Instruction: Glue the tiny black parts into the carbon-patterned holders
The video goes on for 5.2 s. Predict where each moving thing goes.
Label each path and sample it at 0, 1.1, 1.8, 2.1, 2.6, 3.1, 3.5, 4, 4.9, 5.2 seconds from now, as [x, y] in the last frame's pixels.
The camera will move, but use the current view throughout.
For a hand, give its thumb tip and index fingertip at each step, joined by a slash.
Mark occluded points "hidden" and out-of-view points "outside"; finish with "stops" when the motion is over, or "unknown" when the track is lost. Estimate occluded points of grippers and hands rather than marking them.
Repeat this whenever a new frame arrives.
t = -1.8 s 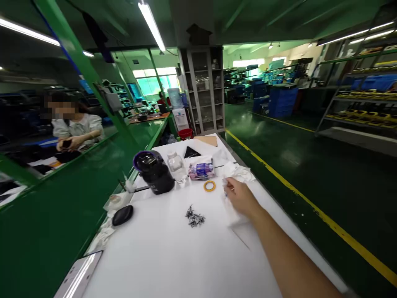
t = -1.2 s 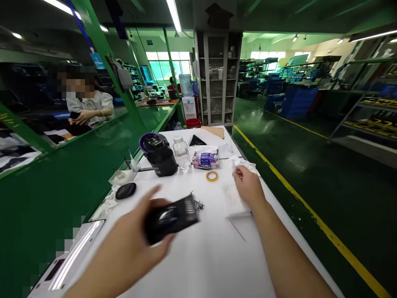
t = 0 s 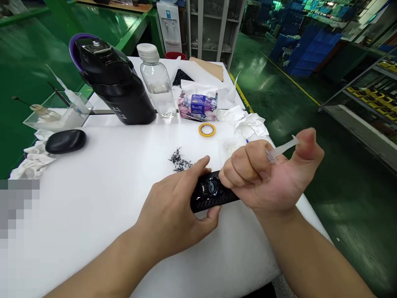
clear glue syringe: [270, 155] [260, 148] [240, 133] stops
black carbon-patterned holder with model car: [212, 191] [207, 182] [175, 205] [170, 211] hidden hidden hidden hidden hidden hidden
tiny black part: hidden hidden hidden hidden [175, 170] [176, 171] [178, 171] [179, 176] [184, 175] [172, 174]
left hand: [210, 203]/[210, 161] [201, 194]/[202, 158] [158, 160]/[162, 155] [167, 159]/[167, 163] [156, 154]/[155, 165] [171, 169]/[170, 178] [174, 171]/[173, 181] [178, 177]/[173, 186] [176, 180]/[180, 180] [161, 171]/[166, 175]
right hand: [324, 118]/[275, 176] [301, 120]/[253, 165] [208, 171]/[204, 150] [201, 217]/[179, 177] [176, 181]/[174, 174] [181, 176]/[183, 181] [181, 178]/[183, 183] [183, 182]/[183, 187] [189, 180]/[193, 181] [184, 188]/[184, 180]

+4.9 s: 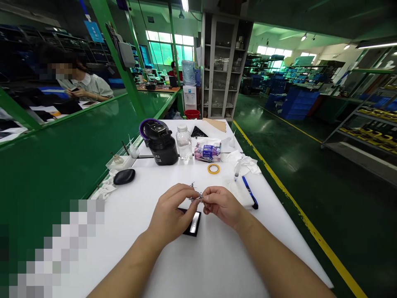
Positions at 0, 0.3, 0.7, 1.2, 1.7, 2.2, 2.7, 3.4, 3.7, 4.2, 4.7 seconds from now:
black carbon-patterned holder with model car: [186, 222] [186, 222] [165, 226] [159, 227] stops
left hand: [197, 199]/[199, 199] [190, 192]/[192, 196] [156, 226]/[160, 227] [157, 226]/[161, 230] [157, 224]/[155, 216] [156, 222]/[155, 213] [157, 222]/[157, 212] [158, 221]/[157, 206] [156, 220]/[155, 206] [157, 220]/[156, 206] [149, 230]/[160, 203]
right hand: [204, 200]/[206, 201] [200, 204]/[200, 201] [182, 244]/[173, 221] [172, 248]/[167, 226] stops

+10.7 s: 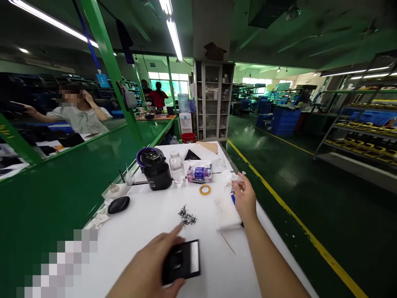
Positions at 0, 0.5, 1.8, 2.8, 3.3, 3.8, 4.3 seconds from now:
clear glue syringe: [239, 182] [228, 189] [228, 205] [229, 205] [202, 217] [225, 195] [225, 192]
black carbon-patterned holder with model car: [181, 261] [195, 246] [197, 232] [198, 233] [193, 236] [183, 239] [176, 242]
left hand: [181, 267]/[193, 226] [186, 259]/[193, 218] [198, 249]/[192, 207] [199, 249]/[194, 208] [197, 246]/[195, 208] [176, 244]/[185, 211] [176, 214]/[177, 215]
right hand: [234, 183]/[237, 174] [231, 189]/[227, 177] [235, 190]/[229, 219] [233, 192]/[229, 218] [202, 215]/[204, 228] [223, 183]/[224, 188] [194, 261]/[190, 233]

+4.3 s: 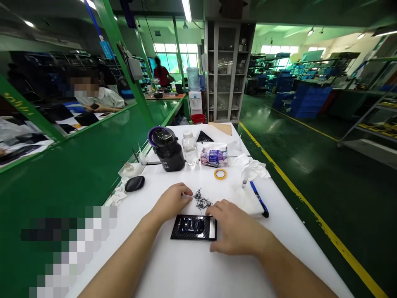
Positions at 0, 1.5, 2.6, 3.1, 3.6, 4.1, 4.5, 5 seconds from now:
black carbon-patterned holder with model car: [194, 228] [190, 237] [190, 237] [179, 235] [169, 244] stops
tiny black part: hidden [205, 208] [205, 209] [180, 194] hidden hidden hidden hidden
left hand: [191, 196]/[191, 197] [201, 209]/[201, 214] [200, 209]/[204, 209] [175, 201]/[179, 200] [165, 245]/[169, 243] [166, 240]/[166, 234] [166, 238]/[166, 229] [166, 236]/[163, 224]
right hand: [212, 247]/[207, 218] [206, 211]/[208, 215] [206, 212]/[208, 214] [198, 256]/[193, 220] [183, 266]/[177, 239] [183, 264]/[174, 241] stops

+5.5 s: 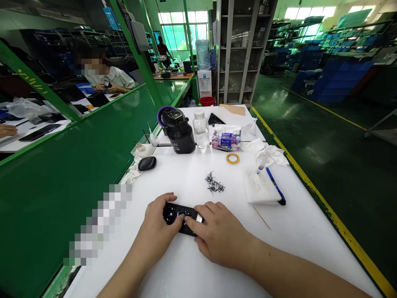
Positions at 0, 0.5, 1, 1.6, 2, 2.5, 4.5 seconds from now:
right hand: [197, 238]/[186, 219] [199, 237]/[186, 220] [199, 237]/[186, 219] [199, 237]/[186, 219] [197, 239]/[188, 220] [198, 237]/[187, 219] [282, 169]/[303, 150]

